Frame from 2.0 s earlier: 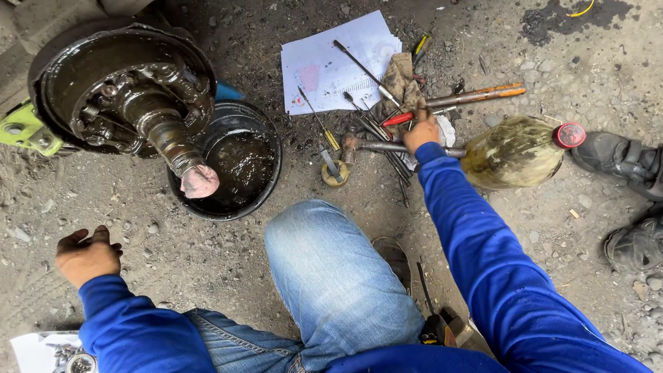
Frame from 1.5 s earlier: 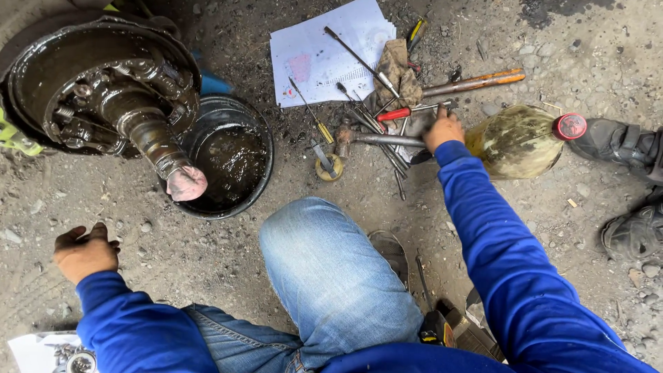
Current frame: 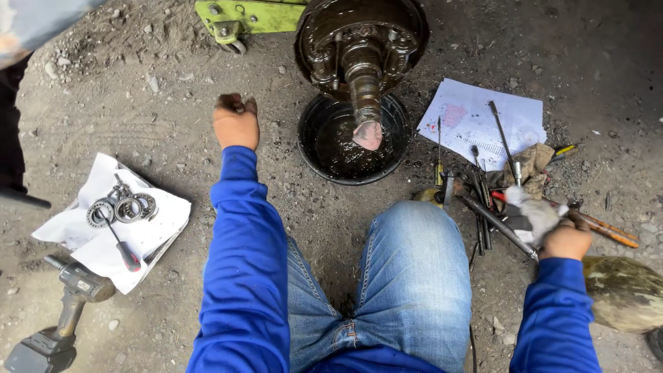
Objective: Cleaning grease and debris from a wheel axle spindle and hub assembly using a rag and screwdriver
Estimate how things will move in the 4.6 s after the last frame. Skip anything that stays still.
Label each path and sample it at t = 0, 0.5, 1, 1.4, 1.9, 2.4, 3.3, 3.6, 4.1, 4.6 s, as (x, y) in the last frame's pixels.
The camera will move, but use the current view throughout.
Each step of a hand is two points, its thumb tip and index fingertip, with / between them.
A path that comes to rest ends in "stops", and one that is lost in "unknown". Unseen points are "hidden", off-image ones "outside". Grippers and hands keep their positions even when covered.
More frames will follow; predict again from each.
dirty white, grey and red rag: (534, 213) (280, 102) (315, 144) (274, 121) (299, 116) (232, 105) (238, 123) (267, 115) (222, 110) (297, 160)
left hand: (251, 100)/(241, 100) (229, 81)/(284, 65) (323, 132)/(321, 120) (257, 90)/(259, 105) (290, 107)/(287, 112) (185, 82)/(215, 73) (217, 91)/(225, 100) (236, 100)/(227, 99) (179, 99)/(197, 88) (304, 124)/(303, 133)
right hand: (566, 223)/(565, 208) (320, 102)/(317, 66) (291, 157)/(280, 141) (273, 173)/(265, 159) (278, 165)/(280, 150) (268, 159)/(255, 149) (258, 149)/(250, 106) (247, 148)/(264, 88) (257, 146)/(263, 99) (285, 109)/(279, 93)

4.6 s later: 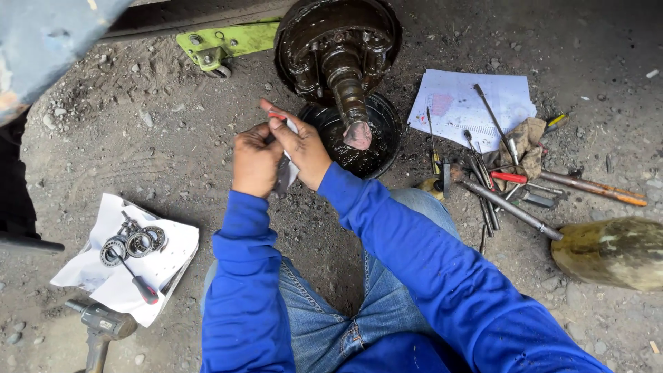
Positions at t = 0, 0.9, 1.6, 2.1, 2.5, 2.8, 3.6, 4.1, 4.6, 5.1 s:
dirty white, grey and red rag: (286, 166) (279, 146) (238, 135) (245, 134) (264, 148) (261, 144) (215, 141) (299, 137) (268, 154) (263, 128)
left hand: (288, 131)/(289, 141) (284, 129)/(286, 123) (203, 113)/(225, 119) (216, 110)/(234, 124) (250, 116)/(271, 137) (251, 117)/(275, 141) (180, 122)/(174, 117) (295, 130)/(300, 116) (221, 111)/(245, 112) (219, 110)/(266, 89)
right hand: (268, 120)/(260, 106) (248, 175)/(247, 111) (260, 163)/(250, 152) (264, 147)/(258, 119) (261, 150)/(252, 134) (255, 161)/(251, 156) (257, 142)/(263, 116) (295, 121)/(285, 113) (264, 145)/(260, 134) (270, 158)/(261, 125)

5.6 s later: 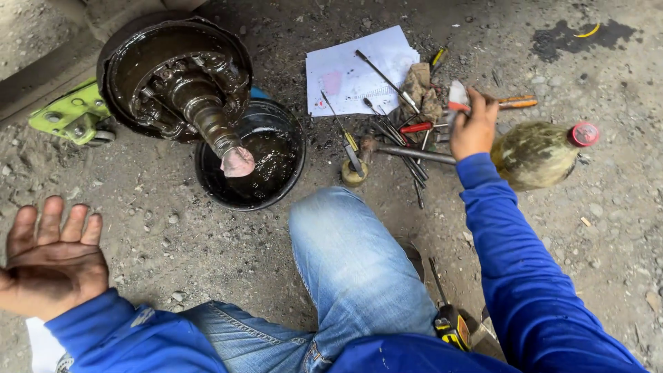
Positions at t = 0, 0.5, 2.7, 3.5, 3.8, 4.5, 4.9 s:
dirty white, grey and red rag: (457, 106) (438, 147) stops
small greasy cleaning brush: (382, 117) (379, 118) hidden (228, 101) (216, 105) (214, 113) (200, 124)
left hand: outside/(35, 212) (20, 239)/(62, 229) (126, 301)/(130, 297) (200, 350)/(184, 327) (178, 363)/(169, 339) outside/(158, 361) outside/(156, 361)
right hand: (466, 113)/(468, 89) (395, 136)/(393, 126) unknown

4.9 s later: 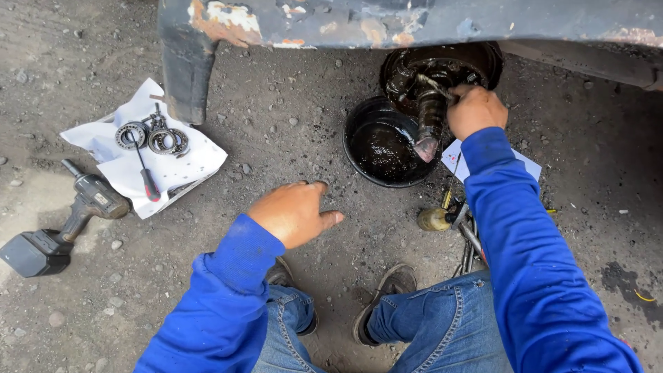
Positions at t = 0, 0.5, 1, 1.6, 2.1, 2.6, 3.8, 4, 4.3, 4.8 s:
small greasy cleaning brush: (437, 87) (429, 86) (436, 94) (371, 139) (408, 130) (436, 154) (437, 130) (427, 130) (431, 132) (422, 138)
left hand: (340, 214)/(320, 193) (341, 212)/(320, 192) (337, 212)/(317, 192) (357, 216)/(336, 193) (345, 216)/(325, 195) (350, 212)/(328, 193) (357, 202)/(331, 186) (352, 199)/(329, 184) (349, 201)/(327, 185) (347, 200)/(326, 184)
right hand: (459, 104)/(450, 94) (439, 108)/(437, 100) (451, 110)/(444, 101) (377, 165)/(379, 163) (403, 151)/(405, 142) (422, 158)/(427, 153) (421, 153)/(433, 139) (412, 149)/(420, 141) (416, 147)/(425, 139) (406, 154)/(411, 147)

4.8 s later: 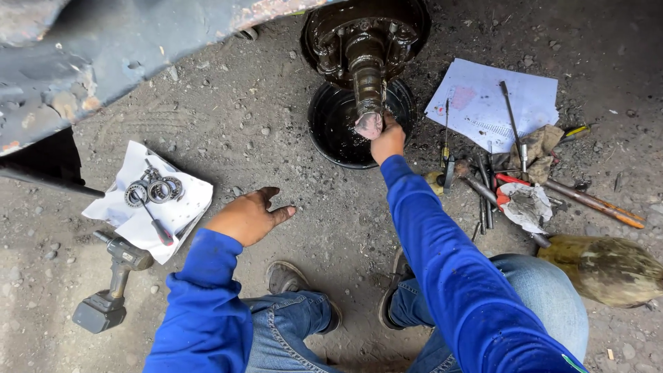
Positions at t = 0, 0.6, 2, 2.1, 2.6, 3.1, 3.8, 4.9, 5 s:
small greasy cleaning brush: (384, 104) (386, 111) (365, 99) (360, 104) (359, 106) (366, 99) (397, 96) (396, 99) (405, 84)
left hand: (292, 207)/(277, 193) (292, 211)/(278, 193) (255, 235)/(249, 214) (255, 235)/(249, 214) (263, 230)/(254, 206) (265, 229)/(254, 204) (285, 215)/(267, 187) (297, 208)/(278, 181) (298, 207)/(279, 181)
right hand: (372, 127)/(377, 117) (377, 119)/(376, 117) (368, 123)/(371, 112) (365, 133)/(367, 118) (362, 134)/(364, 116) (367, 123)/(370, 117) (390, 121)/(395, 107) (392, 130)/(396, 115) (401, 117)/(406, 100)

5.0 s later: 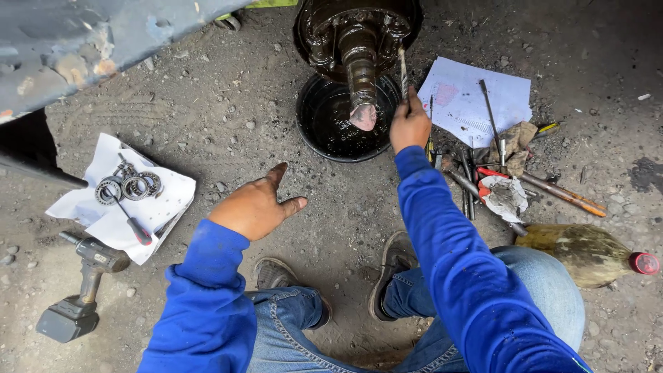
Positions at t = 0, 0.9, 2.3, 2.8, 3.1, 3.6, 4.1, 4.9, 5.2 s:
small greasy cleaning brush: (404, 75) (391, 79) (395, 82) (406, 63) (394, 82) (403, 75) (401, 77) (398, 43) (388, 62)
left hand: (304, 194)/(281, 169) (302, 198)/(280, 170) (293, 200)/(271, 173) (292, 196)/(267, 173) (292, 195)/(268, 171) (279, 203)/(256, 175) (270, 207)/(247, 181) (276, 200)/(254, 176) (274, 203)/(252, 178)
right hand: (400, 107)/(404, 91) (391, 105)/(394, 89) (393, 103)/(398, 87) (407, 78)/(399, 76) (400, 92)/(389, 97) (399, 95)/(402, 86) (398, 101)/(401, 90) (415, 81)/(414, 72) (402, 79)/(401, 83)

